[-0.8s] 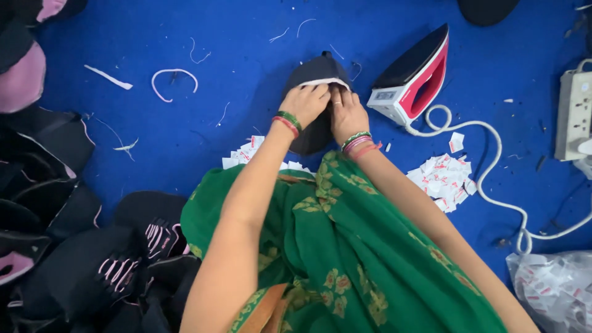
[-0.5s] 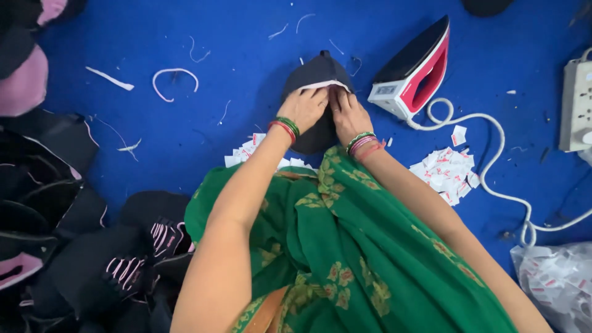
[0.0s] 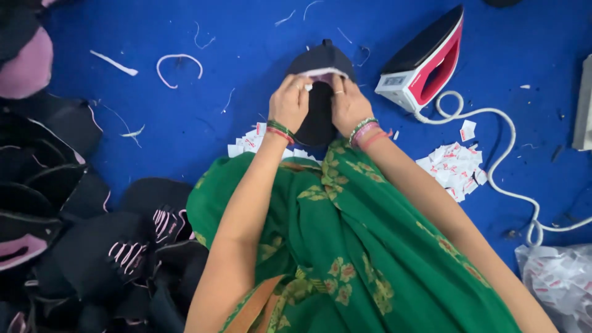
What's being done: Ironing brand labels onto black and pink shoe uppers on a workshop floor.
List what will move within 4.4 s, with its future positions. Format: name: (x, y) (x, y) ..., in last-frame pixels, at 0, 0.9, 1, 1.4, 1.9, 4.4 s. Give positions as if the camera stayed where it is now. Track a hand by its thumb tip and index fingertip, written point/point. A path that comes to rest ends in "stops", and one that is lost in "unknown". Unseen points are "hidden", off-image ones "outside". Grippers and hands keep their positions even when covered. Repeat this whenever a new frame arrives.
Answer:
black cap with pink lining: (318, 93) (321, 96) (321, 96) (320, 99) (321, 95) (324, 72)
small white brand label: (308, 87) (322, 84) (322, 85) (320, 84) (319, 87) (323, 55)
left hand: (305, 89)/(311, 86) (314, 76)/(316, 72) (313, 76)/(316, 73) (313, 81)/(313, 78) (310, 104)/(310, 83) unknown
right hand: (336, 103)/(333, 77) (336, 116)/(327, 88) (337, 116)/(329, 87) (335, 115)/(322, 88) (334, 111)/(322, 83) (338, 80)/(325, 55)

